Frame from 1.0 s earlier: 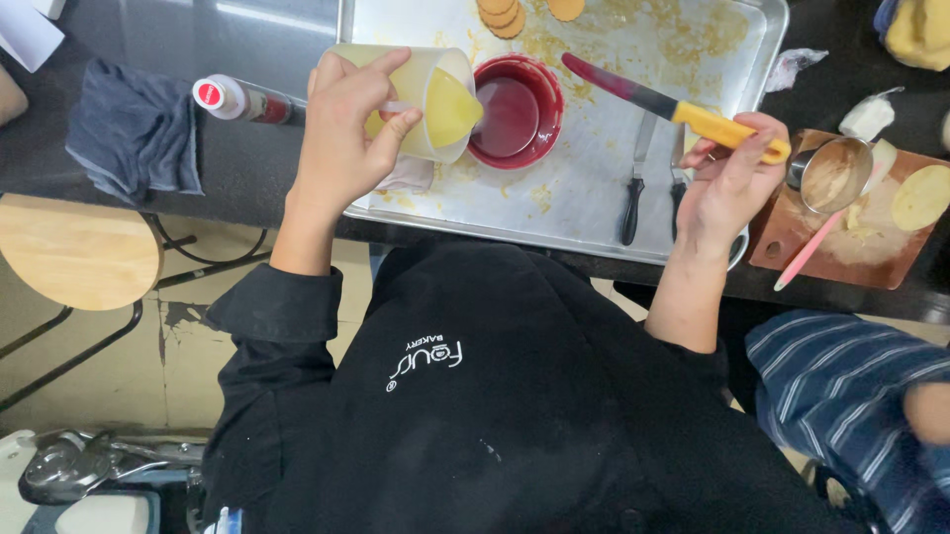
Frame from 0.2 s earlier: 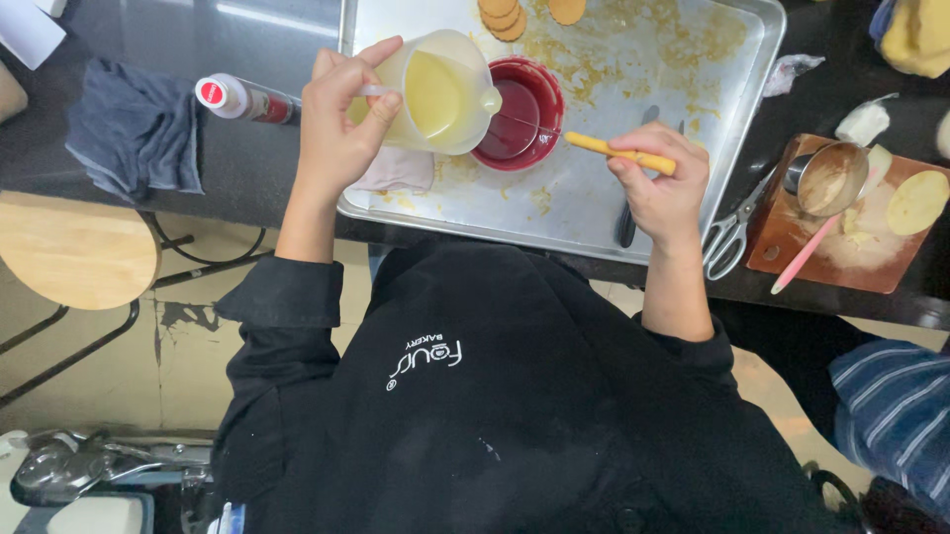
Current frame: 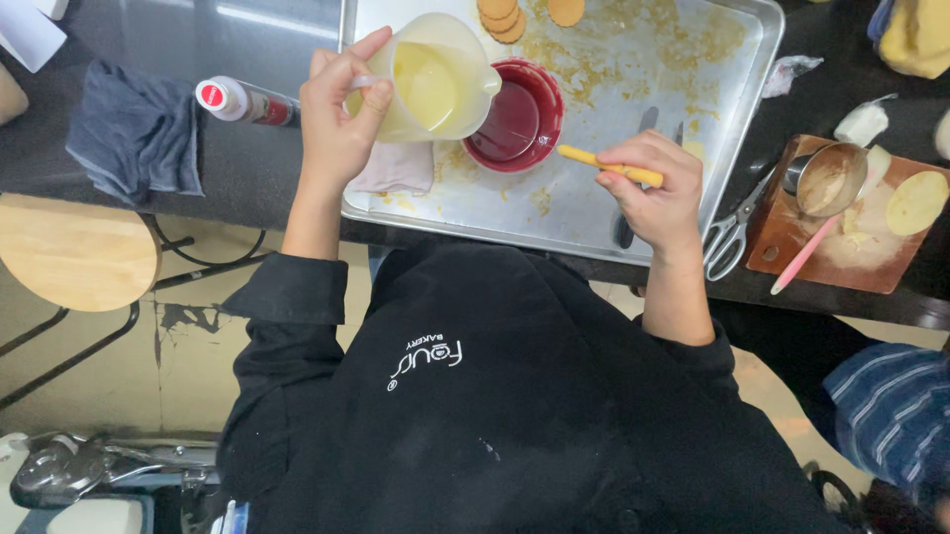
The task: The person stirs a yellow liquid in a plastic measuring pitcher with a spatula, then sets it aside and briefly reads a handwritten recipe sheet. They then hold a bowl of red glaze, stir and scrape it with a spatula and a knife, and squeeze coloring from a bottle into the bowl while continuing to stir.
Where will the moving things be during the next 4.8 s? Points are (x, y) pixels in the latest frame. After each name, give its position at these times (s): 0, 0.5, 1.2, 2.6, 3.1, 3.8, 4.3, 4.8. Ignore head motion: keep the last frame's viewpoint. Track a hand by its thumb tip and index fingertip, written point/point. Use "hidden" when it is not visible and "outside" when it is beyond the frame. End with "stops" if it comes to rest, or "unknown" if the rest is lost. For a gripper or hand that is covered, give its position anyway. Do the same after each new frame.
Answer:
plastic measuring pitcher of yellow liquid: (426, 82) (303, 14) (280, 3) stops
bowl of red glaze: (514, 116) (514, 116) (514, 116) (539, 126) (502, 109) (520, 117) (550, 122) (559, 128)
yellow-handled spatula knife: (572, 153) (610, 130) (640, 135) (710, 129) (735, 124) (759, 115) (731, 94) (746, 85)
left hand: (392, 86)/(371, 95) (228, 8)/outside (320, 68)/(284, 56) (486, 162)/(478, 105) (462, 158)/(447, 89) (473, 165)/(452, 96) (493, 169)/(481, 109) (503, 171)/(490, 112)
right hand: (596, 170)/(608, 155) (669, 124)/(667, 124) (711, 136)/(700, 135) (828, 145)/(800, 149) (856, 153)/(817, 155) (871, 149)/(823, 143) (842, 125)/(801, 127) (858, 119)/(813, 118)

